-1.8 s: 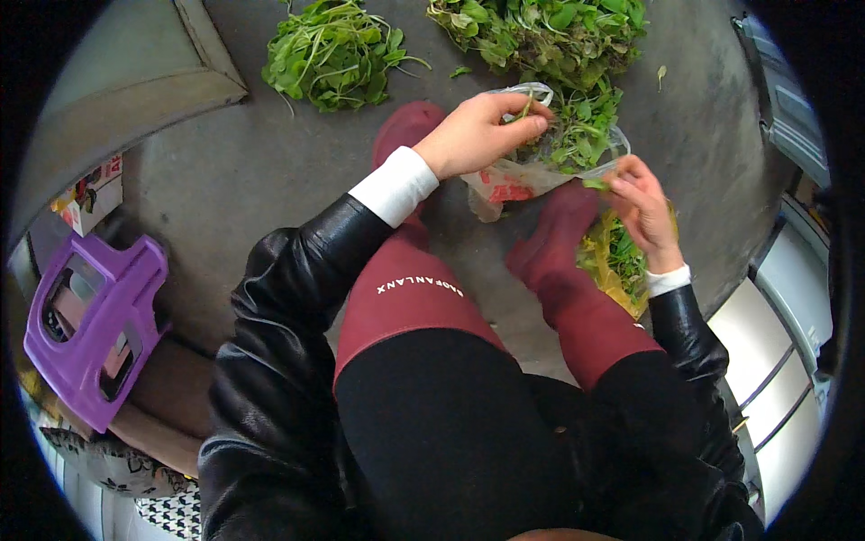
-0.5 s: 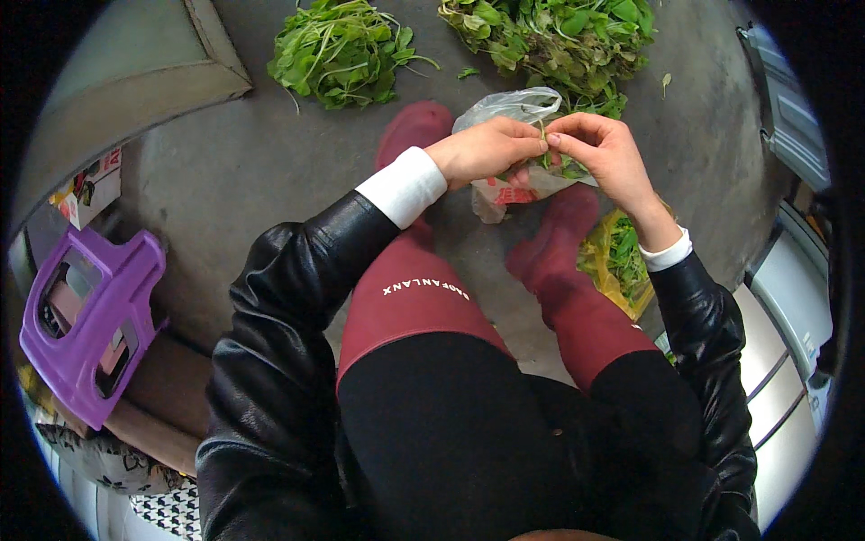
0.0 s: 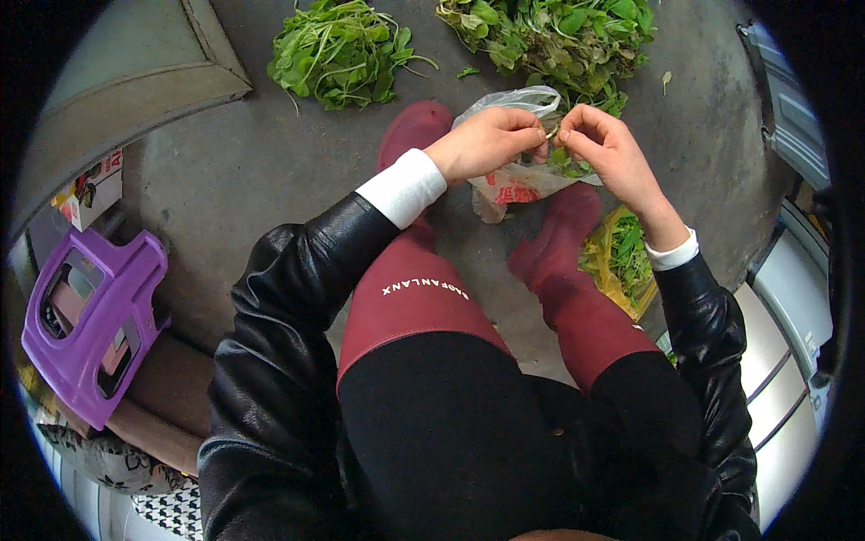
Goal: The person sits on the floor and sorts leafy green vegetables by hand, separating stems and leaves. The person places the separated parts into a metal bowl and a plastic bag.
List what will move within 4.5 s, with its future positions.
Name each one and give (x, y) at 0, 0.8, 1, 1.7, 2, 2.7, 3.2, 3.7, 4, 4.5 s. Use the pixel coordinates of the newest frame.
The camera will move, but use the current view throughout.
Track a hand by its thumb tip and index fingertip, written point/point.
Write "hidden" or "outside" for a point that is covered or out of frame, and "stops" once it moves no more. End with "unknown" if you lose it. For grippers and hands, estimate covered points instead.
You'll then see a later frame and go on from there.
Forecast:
leafy green sprig: (551, 138) (381, 28) (334, 10) hidden hidden hidden hidden hidden hidden hidden
leafy green sprig: hidden hidden hidden hidden (589, 141) (578, 141) (576, 158) (564, 175) (425, 55) hidden
left hand: (544, 137)/(547, 153) (473, 63)/(466, 59) (321, 24)/(322, 9) (532, 113)/(561, 87) (539, 138)/(551, 116) (568, 116)/(575, 126) (586, 157)/(583, 164) (559, 190)/(557, 183) (418, 69)/(426, 51) (346, 33)/outside
right hand: (561, 133)/(559, 136) (630, 175)/(631, 172) (649, 249)/(652, 248) (564, 151)/(564, 146) (597, 150)/(588, 139) (615, 162)/(601, 154) (603, 170)/(591, 162) (579, 193)/(578, 189) (636, 232)/(637, 229) (580, 149)/(576, 141)

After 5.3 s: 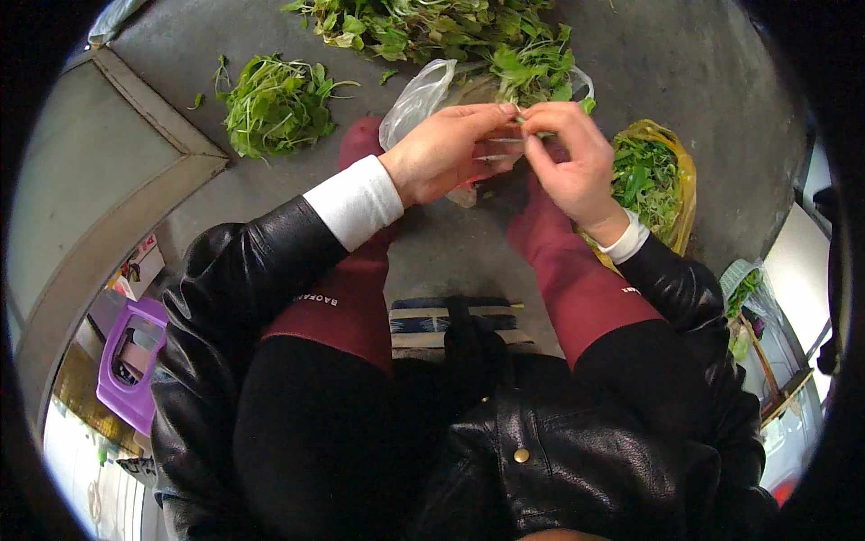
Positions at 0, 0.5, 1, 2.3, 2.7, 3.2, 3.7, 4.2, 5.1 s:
leafy green sprig: (522, 119) (493, 174) (472, 151) hidden hidden hidden hidden hidden hidden
leafy green sprig: hidden hidden hidden hidden (546, 133) (492, 155) (486, 93) (513, 71) hidden
left hand: (505, 106)/(528, 117) (489, 127)/(491, 128) (488, 129)/(480, 142) (261, 97)/(245, 60) (469, 102)/(480, 107) (481, 112)/(487, 116) (457, 108)/(460, 96) (502, 87)/(516, 50) (231, 76)/(246, 72)
right hand: (531, 135)/(531, 124) (519, 116)/(509, 72) (507, 123)/(501, 111) (540, 96)/(537, 88) (547, 115)/(540, 113) (495, 162)/(494, 153) (496, 97)/(487, 92) (547, 84)/(537, 69) (659, 154)/(666, 154)

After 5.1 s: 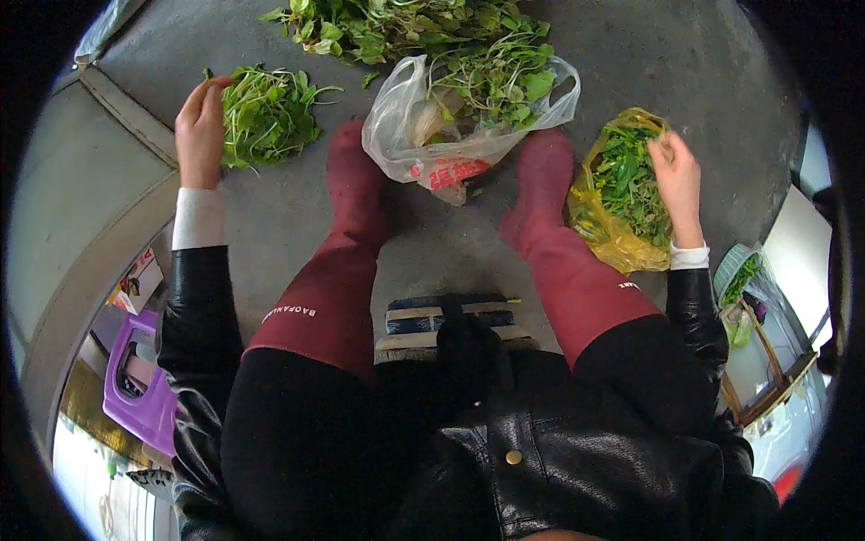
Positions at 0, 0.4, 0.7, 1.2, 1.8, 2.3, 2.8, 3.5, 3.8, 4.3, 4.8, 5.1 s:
leafy green sprig: hidden hidden hidden hidden hidden hidden hidden (498, 116) (504, 109) (496, 112) (502, 146) (540, 126)
left hand: (214, 88)/(229, 83) (217, 122)/(207, 108) (240, 96)/(232, 82) (366, 66)/(374, 32) (439, 123)/(449, 110) (223, 118)/(222, 107) (287, 87)/(290, 72) (487, 89)/(508, 118) (495, 119)/(504, 130) (461, 101)/(470, 95) (481, 142)/(480, 130) (307, 39)/(316, 52)
right hand: (650, 142)/(658, 142) (601, 125)/(604, 119) (511, 101)/(518, 93) (568, 94)/(552, 88) (531, 153)/(532, 147) (640, 187)/(646, 161) (499, 106)/(502, 99) (539, 100)/(522, 110) (546, 90)/(526, 104) (539, 100)/(519, 104) (503, 144)/(498, 139) (587, 126)/(586, 122)

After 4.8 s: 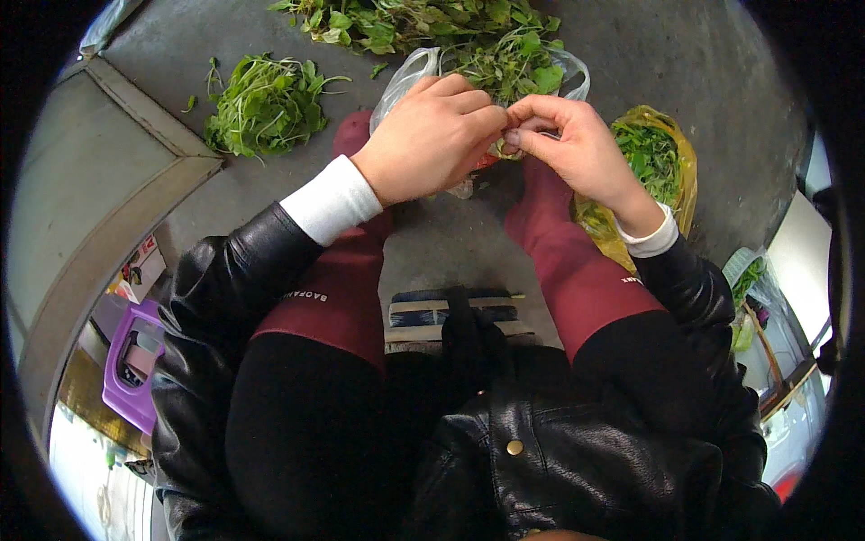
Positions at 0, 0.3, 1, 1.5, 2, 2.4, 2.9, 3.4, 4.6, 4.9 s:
leafy green sprig: (508, 138) (547, 119) hidden hidden hidden hidden hidden hidden hidden hidden
leafy green sprig: hidden hidden hidden (478, 102) (508, 76) (510, 82) (516, 91) hidden hidden hidden
left hand: (487, 133)/(487, 121) (312, 29)/(321, 41) (262, 99)/(249, 101) (320, 89)/(313, 86) (421, 45)/(430, 35) (486, 84)/(511, 104) (408, 86)/(417, 96) (233, 111)/(236, 94) (332, 116)/(329, 102) (353, 119)/(351, 105)
right hand: (509, 135)/(504, 131) (594, 120)/(593, 117) (507, 102)/(499, 86) (491, 108)/(485, 93) (539, 53)/(502, 60) (519, 69)/(496, 65) (545, 80)/(536, 67) (677, 201)/(684, 199) (441, 25)/outside (419, 57)/(406, 14)

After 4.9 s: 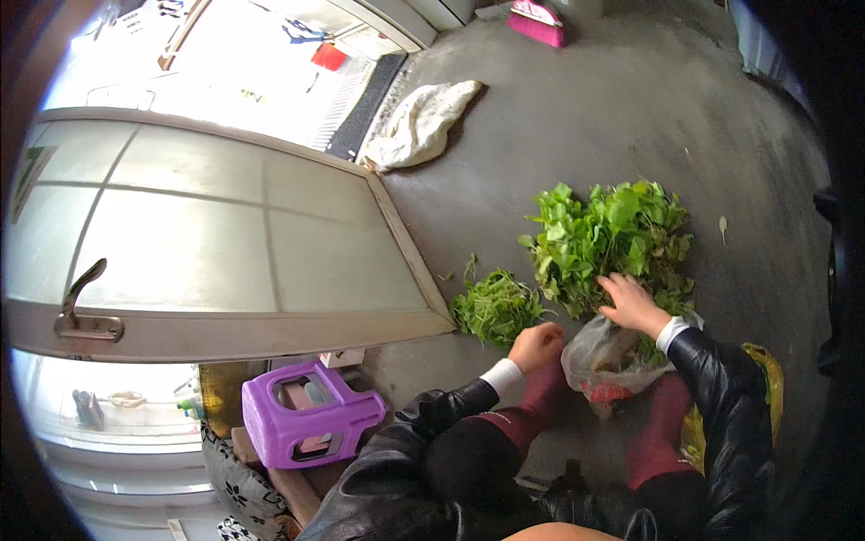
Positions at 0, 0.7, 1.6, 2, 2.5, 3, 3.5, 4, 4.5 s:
large bunch of leafy greens: (605, 227) (605, 227) (603, 299) (611, 298) (624, 290) (608, 306) (616, 311) stops
left hand: (557, 339)/(558, 330) (549, 294)/(541, 278) (588, 329)/(593, 321) (541, 296)/(532, 289) (629, 295)/(634, 288) (552, 312)/(553, 293) (526, 330)/(526, 305) (538, 325)/(538, 299) (565, 326)/(574, 299)
right hand: (603, 308)/(601, 275) (624, 270)/(627, 257) (640, 353)/(631, 337) (661, 349)/(654, 333) (646, 332)/(645, 289) (648, 354)/(646, 308) (704, 347)/(705, 325) (666, 317)/(672, 326) (703, 336)/(696, 336)

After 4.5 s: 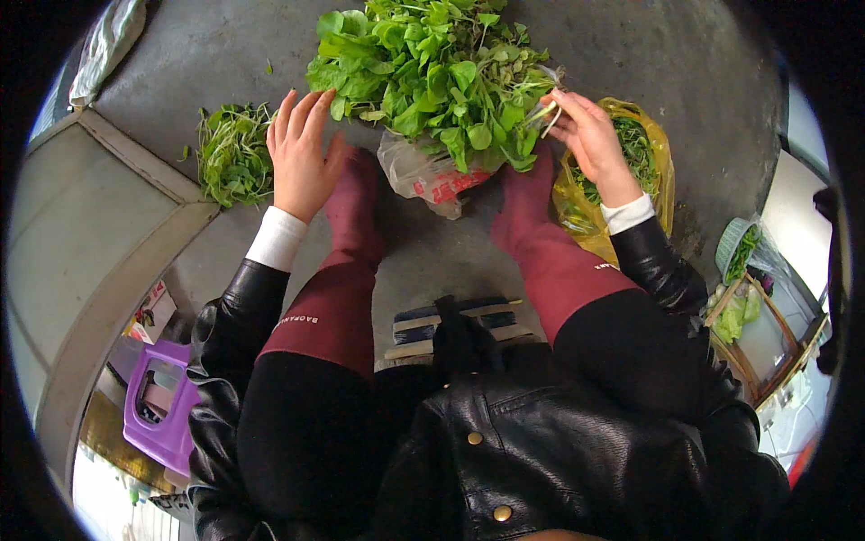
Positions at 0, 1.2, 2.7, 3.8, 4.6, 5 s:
leafy green sprig: (535, 124) (523, 122) (427, 106) hidden hidden hidden
leafy green sprig: hidden hidden hidden hidden (533, 121) (492, 132)
left hand: (334, 133)/(332, 89) (370, 79)/(382, 89) (438, 108)/(443, 132) (206, 175)/(191, 145) (259, 119)/(245, 88) (494, 128)/(497, 128)
right hand: (556, 94)/(544, 95) (540, 91)/(531, 87) (443, 102)/(430, 95) (479, 65)/(489, 82) (544, 88)/(533, 85) (521, 89)/(502, 88)

